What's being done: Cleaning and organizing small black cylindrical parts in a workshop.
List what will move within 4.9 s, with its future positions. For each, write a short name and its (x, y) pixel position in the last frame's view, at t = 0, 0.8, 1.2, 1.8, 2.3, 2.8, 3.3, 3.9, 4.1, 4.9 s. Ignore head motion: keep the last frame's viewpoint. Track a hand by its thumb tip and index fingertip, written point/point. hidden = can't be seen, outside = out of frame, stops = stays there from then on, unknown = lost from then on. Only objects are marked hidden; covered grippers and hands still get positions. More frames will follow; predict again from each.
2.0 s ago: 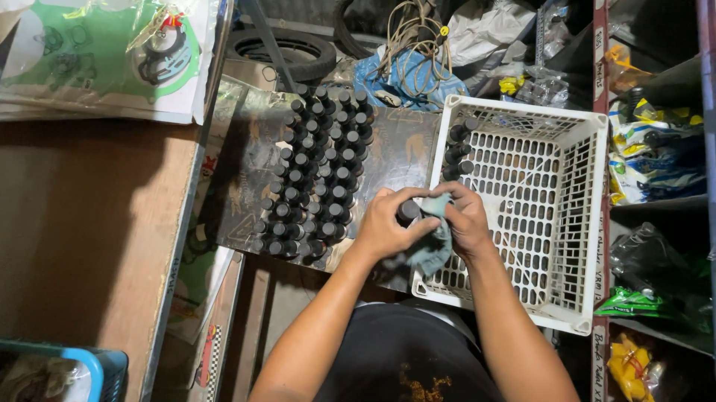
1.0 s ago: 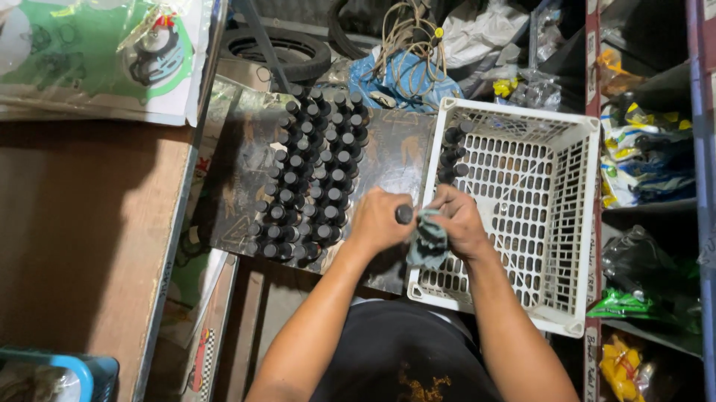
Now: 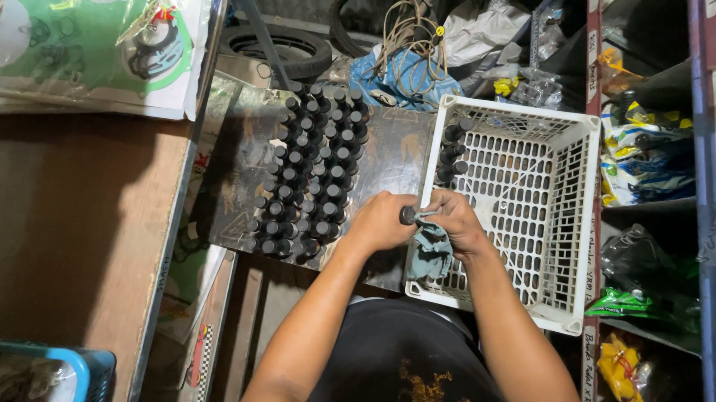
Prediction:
blue-green cleaning cloth: (431, 250) (425, 237) (427, 238) (448, 242) (463, 240) (428, 236) (406, 207) (404, 209) (438, 200) (441, 193)
small black bottle: (408, 216) (412, 206) (416, 207) (440, 210) (451, 214) (410, 210) (356, 187) (399, 188) (457, 192) (454, 168)
left hand: (412, 221)/(410, 219) (415, 212)/(417, 197) (423, 212)/(418, 205) (442, 215)/(441, 205) (448, 224)/(451, 206) (407, 217)/(410, 201) (369, 186)/(371, 183) (392, 197)/(392, 168) (422, 214)/(414, 194) (432, 197)/(423, 161)
right hand: (422, 221)/(431, 213) (422, 203)/(434, 199) (426, 204)/(437, 200) (446, 207)/(454, 204) (455, 212)/(463, 208) (418, 208)/(427, 205) (398, 195)/(400, 180) (416, 206)/(415, 198) (464, 191)/(455, 181) (457, 184)/(444, 174)

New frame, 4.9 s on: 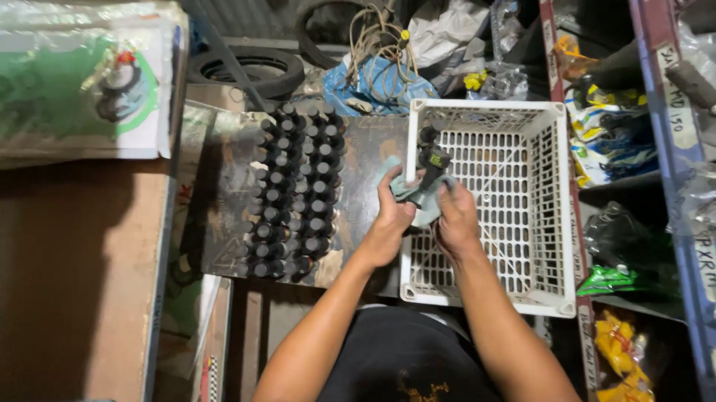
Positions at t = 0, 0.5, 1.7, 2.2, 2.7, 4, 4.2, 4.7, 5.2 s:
blue-green cleaning cloth: (423, 195) (388, 206) (439, 227) (430, 212) (414, 216) (335, 289) (349, 277) (438, 199) (437, 214)
small black bottle: (432, 170) (385, 170) (439, 209) (436, 205) (430, 187) stops
small black bottle: (299, 267) (299, 267) (299, 267) (299, 267) (299, 267) (312, 262) (326, 267) (361, 228) (414, 221)
left hand: (413, 200)/(401, 166) (382, 187)/(390, 167) (433, 218)/(438, 200) (438, 218)/(439, 192) (414, 222)/(411, 205) (312, 276)/(315, 258) (328, 277)/(328, 263) (363, 217)/(373, 220) (425, 219)/(414, 220)
right hand: (437, 185)/(424, 176) (390, 202)/(391, 172) (428, 225)/(434, 218) (426, 216)/(429, 198) (411, 212)/(413, 212) (314, 264)/(320, 269) (334, 243)/(346, 257) (478, 190)/(473, 191) (498, 191)/(419, 189)

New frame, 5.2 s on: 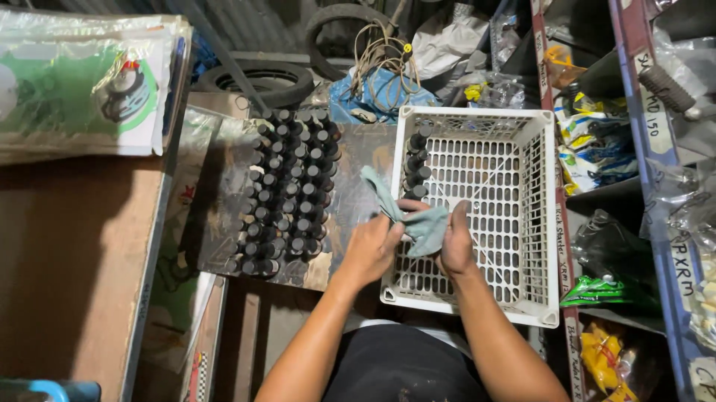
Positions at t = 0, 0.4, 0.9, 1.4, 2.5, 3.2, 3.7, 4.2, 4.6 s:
blue-green cleaning cloth: (414, 220) (396, 214) (382, 210) (415, 188) (342, 196) (360, 177) (381, 184) (372, 192) (442, 209)
small black bottle: (394, 227) (383, 215) (368, 216) (341, 185) (337, 217) (343, 217) (340, 214) (366, 219) (404, 225)
left hand: (401, 225)/(394, 225) (395, 215)/(380, 224) (376, 217)/(369, 221) (350, 186)/(356, 179) (350, 202)/(340, 216) (350, 188)/(345, 220) (334, 179)/(354, 184) (373, 206)/(381, 197) (400, 229)/(418, 215)
right hand: (473, 198)/(399, 195) (408, 212)/(395, 193) (390, 191)/(381, 191) (456, 180)/(447, 169) (348, 204)/(345, 187) (383, 171)/(370, 185) (403, 182)/(388, 171) (383, 201)/(375, 188) (461, 197)/(454, 194)

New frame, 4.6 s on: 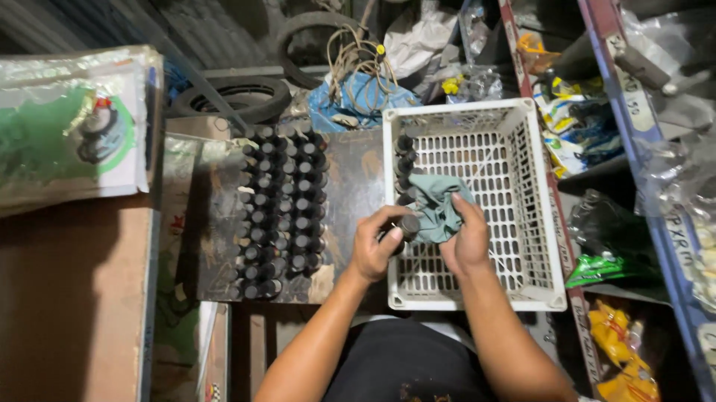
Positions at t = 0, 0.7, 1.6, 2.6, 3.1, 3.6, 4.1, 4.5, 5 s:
blue-green cleaning cloth: (437, 205) (440, 211) (370, 216) (415, 176) (399, 189) (415, 211) (433, 223) (459, 224) (425, 234)
small black bottle: (403, 228) (429, 236) (340, 212) (388, 192) (380, 206) (420, 196) (442, 190) (437, 210) (421, 219)
left hand: (400, 232)/(415, 215) (441, 241)/(433, 229) (352, 231)/(351, 216) (372, 203)/(366, 187) (378, 195)/(388, 223) (382, 181)/(410, 209) (440, 211)/(432, 186) (451, 220)/(439, 207) (421, 232)/(422, 212)
right hand: (455, 192)/(448, 189) (441, 222)/(440, 210) (361, 204)/(361, 205) (424, 174)/(405, 164) (395, 185)/(377, 189) (405, 197)/(400, 186) (453, 204)/(445, 192) (477, 205)/(451, 234) (419, 239)/(424, 221)

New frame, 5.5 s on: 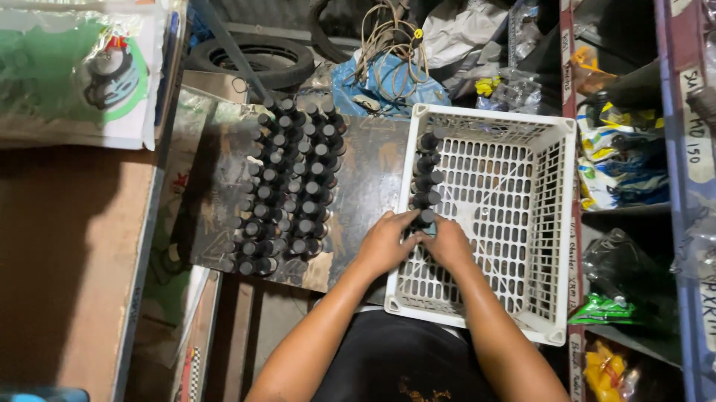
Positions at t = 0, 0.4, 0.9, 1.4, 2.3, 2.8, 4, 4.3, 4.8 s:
blue-green cleaning cloth: (428, 230) (415, 225) (345, 238) (353, 263) (384, 258) (411, 280) (437, 269) (444, 265) (466, 263)
small black bottle: (305, 247) (305, 247) (300, 240) (325, 253) (363, 242) (409, 239) (408, 247) (429, 248) (455, 261)
left hand: (416, 239)/(418, 212) (405, 232)/(410, 222) (314, 252)/(308, 236) (329, 264)/(318, 251) (367, 250)/(366, 229) (412, 246)/(407, 228) (422, 264)/(422, 250) (442, 255)/(430, 241) (466, 267)/(454, 286)
right hand: (421, 238)/(431, 226) (411, 229)/(413, 234) (339, 252)/(344, 241) (361, 237)/(357, 232) (391, 240)/(400, 228) (428, 233)/(425, 231) (428, 242)/(422, 252) (462, 224)/(449, 245) (484, 251)/(452, 247)

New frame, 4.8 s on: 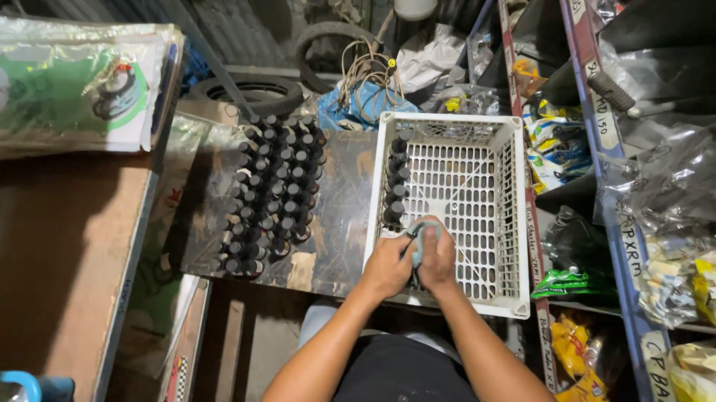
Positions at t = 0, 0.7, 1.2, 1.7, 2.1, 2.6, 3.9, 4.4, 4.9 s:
blue-green cleaning cloth: (421, 240) (397, 217) (387, 209) (379, 204) (390, 206) (383, 214) (417, 218) (420, 216) (449, 230)
small black bottle: (412, 240) (387, 247) (373, 233) (367, 233) (376, 229) (372, 241) (391, 253) (400, 248) (414, 244)
left hand: (419, 242)/(412, 263) (384, 220)/(385, 251) (379, 206)/(370, 240) (371, 198)/(366, 234) (387, 216)/(379, 249) (379, 218)/(406, 217) (401, 208)/(404, 248) (414, 217)/(403, 258) (421, 206)/(421, 267)
right hand: (433, 226)/(409, 229) (396, 220)/(396, 197) (384, 210)/(379, 194) (367, 196)/(372, 175) (390, 192)/(375, 200) (386, 199)/(376, 224) (414, 210)/(402, 211) (420, 216)/(408, 216) (461, 210)/(448, 219)

